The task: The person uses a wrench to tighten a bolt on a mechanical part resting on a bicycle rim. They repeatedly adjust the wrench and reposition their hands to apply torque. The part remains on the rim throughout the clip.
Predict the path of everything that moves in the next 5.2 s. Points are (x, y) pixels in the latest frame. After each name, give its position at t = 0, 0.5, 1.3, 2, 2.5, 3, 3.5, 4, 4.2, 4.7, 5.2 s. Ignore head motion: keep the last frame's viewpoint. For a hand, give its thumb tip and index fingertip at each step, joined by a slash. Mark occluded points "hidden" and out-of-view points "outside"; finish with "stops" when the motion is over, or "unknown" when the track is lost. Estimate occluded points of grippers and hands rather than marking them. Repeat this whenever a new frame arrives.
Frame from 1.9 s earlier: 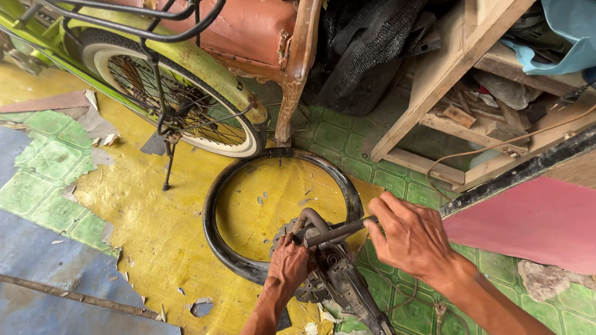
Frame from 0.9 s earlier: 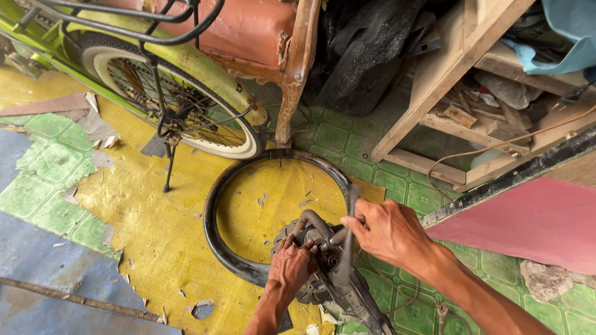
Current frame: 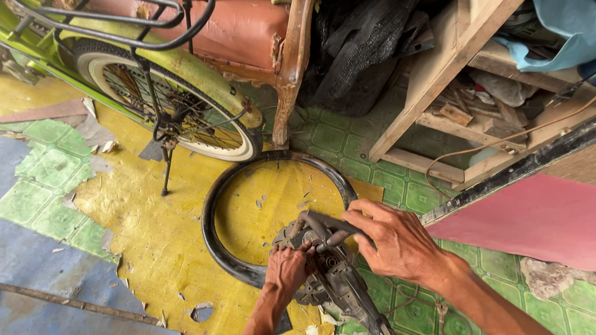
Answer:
left hand: (313, 267)/(312, 245) (313, 269)/(312, 250) (312, 268)/(315, 249) (314, 267)/(316, 248) (312, 268)/(315, 249) (313, 268)/(316, 249) (312, 269)/(315, 250) (311, 265)/(309, 244) (312, 262)/(310, 260) (319, 297)/(295, 247) (318, 284)/(311, 241)
right hand: (353, 233)/(346, 215) (367, 227)/(371, 244) (356, 264)/(351, 261) (352, 259)/(351, 260) (352, 262)/(352, 265) (354, 265)/(350, 262) (370, 239)/(365, 209) (346, 244)/(345, 226) (343, 243)/(339, 225) stops

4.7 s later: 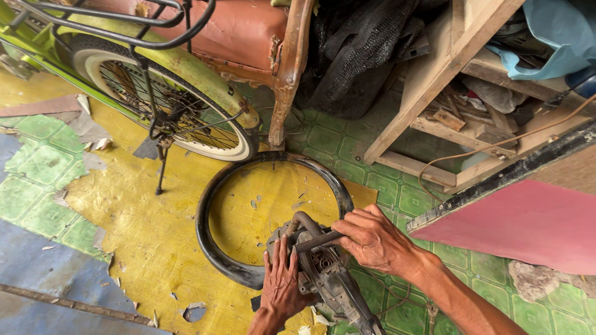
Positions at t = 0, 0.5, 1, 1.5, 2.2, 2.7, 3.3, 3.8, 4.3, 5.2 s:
metal T-handle socket wrench: (333, 236) (334, 238) (335, 239) (341, 240) (346, 235) (351, 235) (351, 235) (351, 235) (344, 237) (344, 237)
left hand: (313, 300)/(290, 250) (312, 287)/(306, 244) (309, 288)/(310, 252) (308, 286)/(307, 250) stops
right hand: (341, 245)/(334, 230) (342, 248)/(336, 233) (342, 247)/(335, 233) (352, 242)/(335, 233) (364, 229)/(339, 219) (351, 259)/(354, 255) (344, 247)/(346, 245) (339, 244)/(336, 241) (354, 252)/(332, 234) (336, 224)/(355, 236)

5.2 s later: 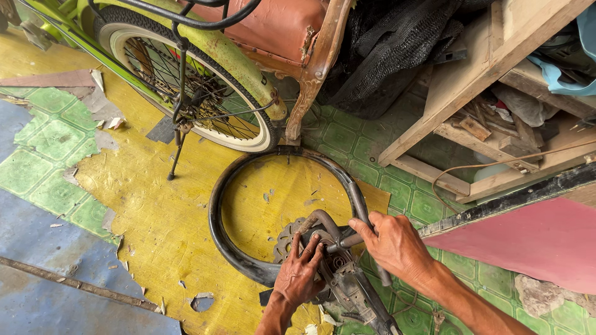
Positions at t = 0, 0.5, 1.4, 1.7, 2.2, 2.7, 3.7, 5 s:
left hand: (319, 286)/(321, 244) (321, 286)/(319, 245) (316, 285)/(319, 243) (316, 269)/(321, 244) (317, 270)/(322, 245) (317, 270)/(322, 246) (318, 269)/(323, 247) (313, 266)/(321, 246)
right hand: (357, 225)/(374, 238) (375, 246)/(358, 227) (353, 239)/(373, 232) (351, 237)/(372, 234) (368, 243)/(369, 237) (347, 233)/(371, 238) (372, 222)/(366, 203) (394, 213)/(399, 229)

